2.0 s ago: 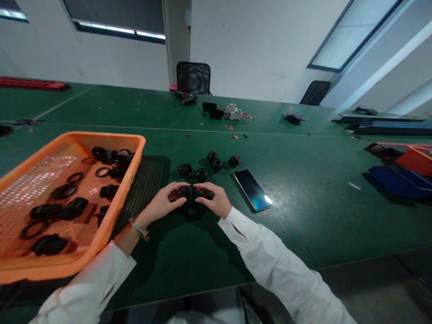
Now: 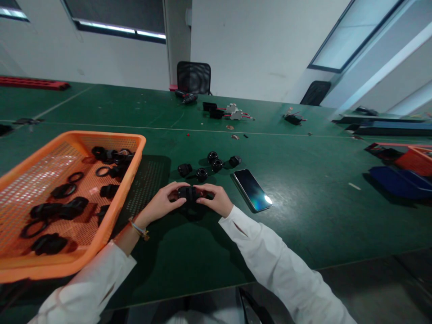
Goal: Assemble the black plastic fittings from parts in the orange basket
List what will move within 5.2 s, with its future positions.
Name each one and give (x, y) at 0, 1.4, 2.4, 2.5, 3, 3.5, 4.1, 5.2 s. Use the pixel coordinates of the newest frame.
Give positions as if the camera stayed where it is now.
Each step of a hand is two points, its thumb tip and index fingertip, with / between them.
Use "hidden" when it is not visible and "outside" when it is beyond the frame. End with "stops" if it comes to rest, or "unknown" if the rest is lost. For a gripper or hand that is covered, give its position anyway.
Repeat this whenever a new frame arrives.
right hand: (195, 201)/(191, 189) (196, 199)/(191, 184) stops

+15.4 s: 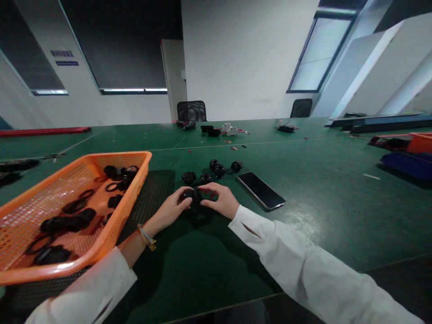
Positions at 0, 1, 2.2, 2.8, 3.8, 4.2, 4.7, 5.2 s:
left hand: (192, 199)/(194, 191) (191, 199)/(194, 191) (192, 200)/(191, 191) (187, 193)/(191, 190) (184, 200)/(189, 192) (190, 206)/(192, 195) stops

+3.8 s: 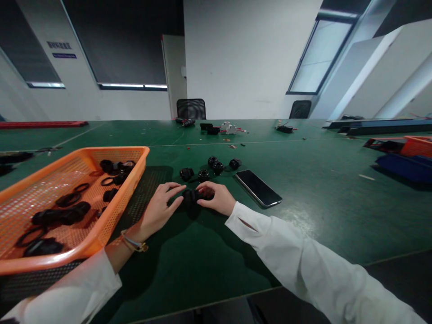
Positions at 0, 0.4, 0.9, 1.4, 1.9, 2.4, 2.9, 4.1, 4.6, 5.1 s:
left hand: (182, 196)/(187, 188) (187, 202)/(190, 191) stops

